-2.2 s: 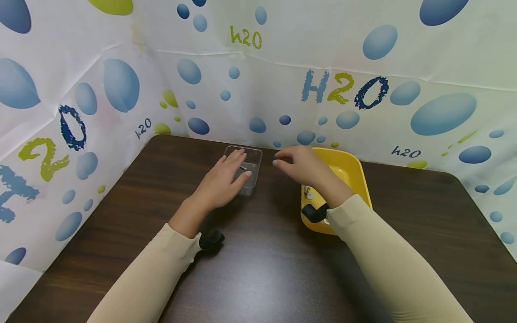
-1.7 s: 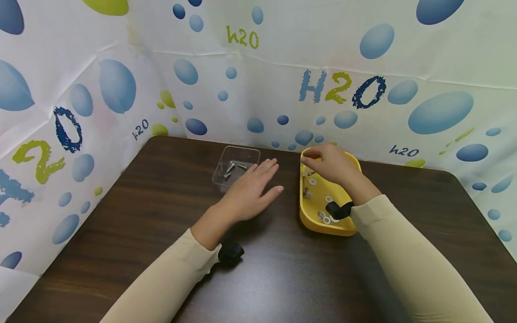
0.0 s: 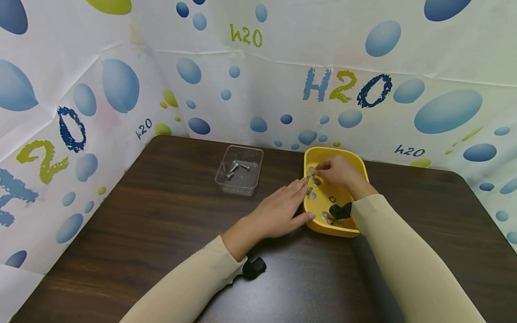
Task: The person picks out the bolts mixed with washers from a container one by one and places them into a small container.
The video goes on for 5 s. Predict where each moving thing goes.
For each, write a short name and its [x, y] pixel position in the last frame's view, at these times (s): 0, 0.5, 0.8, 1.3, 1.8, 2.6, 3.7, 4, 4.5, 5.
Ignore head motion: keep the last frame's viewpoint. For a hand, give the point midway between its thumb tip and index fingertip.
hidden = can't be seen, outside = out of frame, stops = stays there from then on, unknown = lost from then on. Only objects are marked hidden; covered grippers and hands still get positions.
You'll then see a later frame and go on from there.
small thin metal bolt: [316, 182] [316, 182] [315, 183] [315, 183] [314, 185] [315, 172] [312, 169] [312, 165] [306, 152] [277, 142]
right hand: [310, 171] [308, 178] [308, 181] [307, 183] [309, 185] [309, 172] [307, 169] [306, 167] [300, 153] [269, 145]

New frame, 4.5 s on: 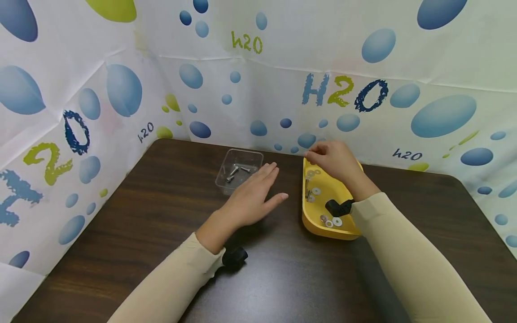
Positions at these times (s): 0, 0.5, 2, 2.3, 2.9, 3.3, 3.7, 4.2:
small thin metal bolt: [305, 155] [277, 145] [243, 174] [242, 179] stops
left hand: [276, 181] [240, 167] [226, 172] stops
right hand: [299, 155] [268, 148] [237, 172] [235, 179] stops

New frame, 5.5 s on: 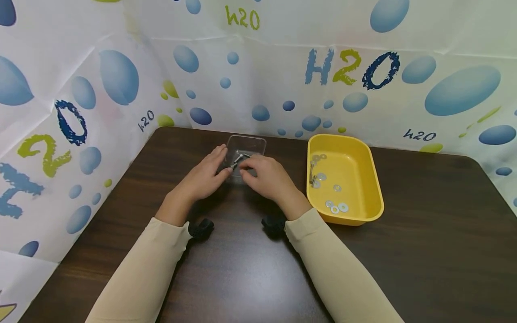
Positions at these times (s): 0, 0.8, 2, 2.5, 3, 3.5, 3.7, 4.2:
small thin metal bolt: [242, 169] [253, 166] stops
left hand: [223, 158] [244, 157] [309, 186] stops
right hand: [234, 169] [299, 127] [307, 170] [305, 178] [306, 179] [308, 174] [312, 176] [312, 171]

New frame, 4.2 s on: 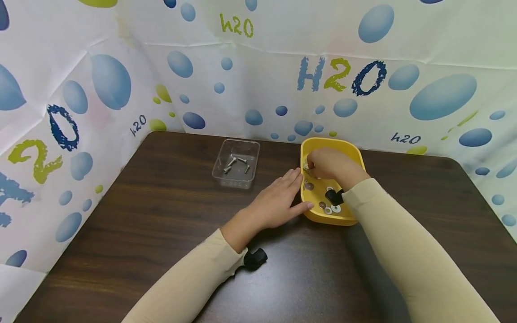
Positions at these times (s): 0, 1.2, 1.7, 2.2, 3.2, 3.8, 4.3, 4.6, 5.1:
silver hex bolt: [306, 170] [305, 152] [281, 135] [247, 148] [236, 168] [235, 173] stops
left hand: [301, 189] [270, 175] [226, 160] [216, 162] unknown
right hand: [305, 174] [297, 155] [272, 140] [237, 151] [228, 171] [227, 176] stops

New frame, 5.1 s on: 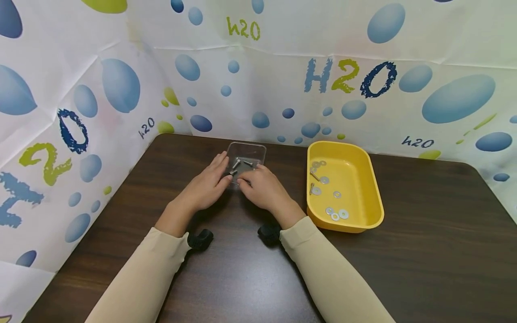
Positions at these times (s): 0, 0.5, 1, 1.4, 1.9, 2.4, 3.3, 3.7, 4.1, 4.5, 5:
right hand: [231, 181] [231, 183] [229, 184] [234, 171] [277, 141] [297, 137] [310, 164] [309, 166] [307, 170] [307, 173] [307, 174]

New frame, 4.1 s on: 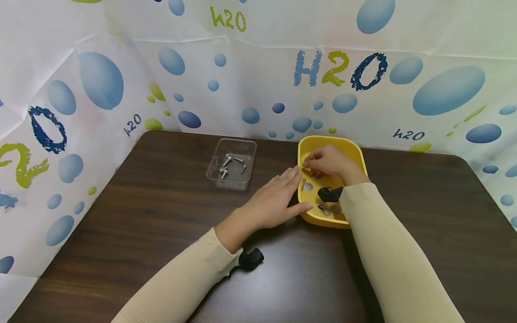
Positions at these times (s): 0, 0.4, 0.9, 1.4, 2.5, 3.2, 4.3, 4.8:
slender metal bolt: [307, 172] [306, 170] [306, 169] [305, 170] [308, 168] [308, 168] [305, 160] [306, 156]

